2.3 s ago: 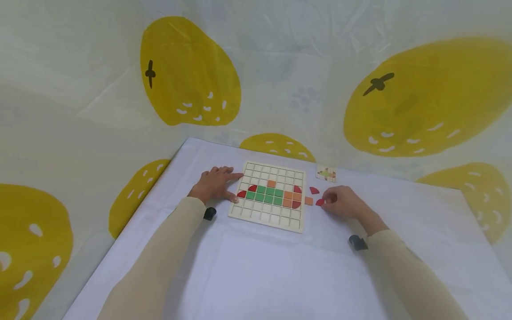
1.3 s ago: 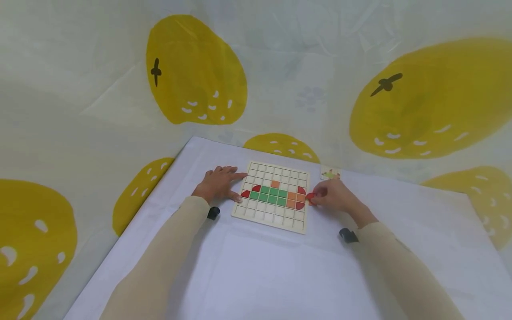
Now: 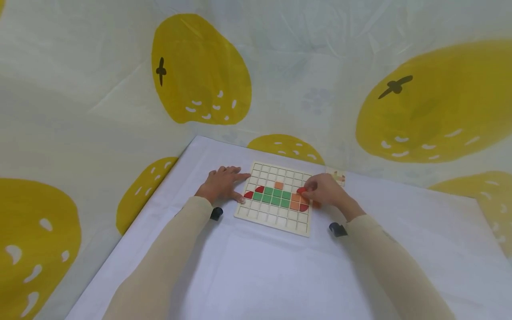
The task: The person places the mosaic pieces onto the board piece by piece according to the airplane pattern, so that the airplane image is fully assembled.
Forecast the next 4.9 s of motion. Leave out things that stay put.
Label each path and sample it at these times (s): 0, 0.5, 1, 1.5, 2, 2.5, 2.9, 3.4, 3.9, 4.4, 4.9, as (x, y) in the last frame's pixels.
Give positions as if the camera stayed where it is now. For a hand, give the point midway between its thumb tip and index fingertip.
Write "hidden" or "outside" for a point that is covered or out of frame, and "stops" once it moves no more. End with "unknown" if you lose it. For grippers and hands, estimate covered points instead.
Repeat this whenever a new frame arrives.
red quarter-circle mosaic piece: (302, 190) (296, 188) (290, 186) (287, 183) (283, 181) stops
right hand: (307, 195) (301, 191) (296, 189) (292, 186) (290, 183) (287, 181) (287, 180) (286, 180) (286, 181) (286, 180) (307, 186)

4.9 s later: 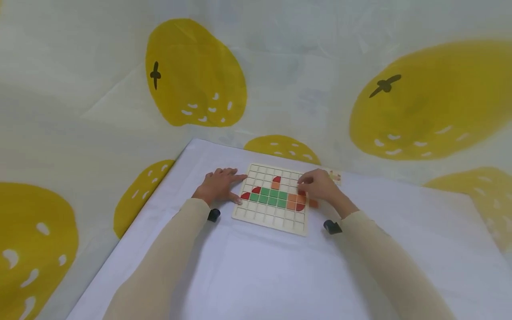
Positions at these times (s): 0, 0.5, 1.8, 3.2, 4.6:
orange square mosaic piece: (314, 204) (314, 204) (311, 207) (287, 211) (273, 211)
right hand: (303, 186) (322, 202) (317, 210) (293, 216) (277, 216)

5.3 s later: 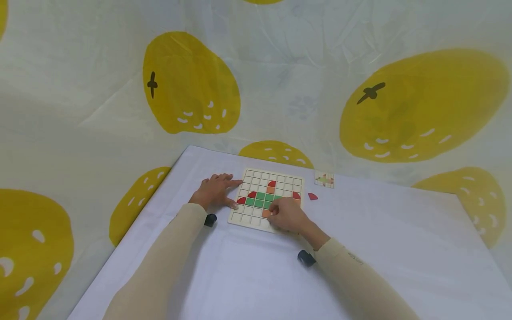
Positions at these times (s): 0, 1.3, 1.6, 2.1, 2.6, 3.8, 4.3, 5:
red quarter-circle mosaic piece: (313, 196) (313, 195) (314, 192) (320, 194) (320, 194) (309, 204) (304, 207) (293, 213)
right hand: (271, 218) (317, 197) (319, 196) (329, 195) (328, 199) (316, 208) (310, 210) (297, 218)

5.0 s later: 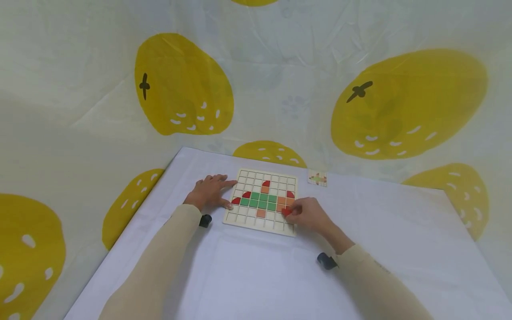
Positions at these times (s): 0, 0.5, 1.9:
red quarter-circle mosaic piece: (286, 212) (278, 216) (262, 222)
right hand: (291, 217) (284, 221) (268, 226)

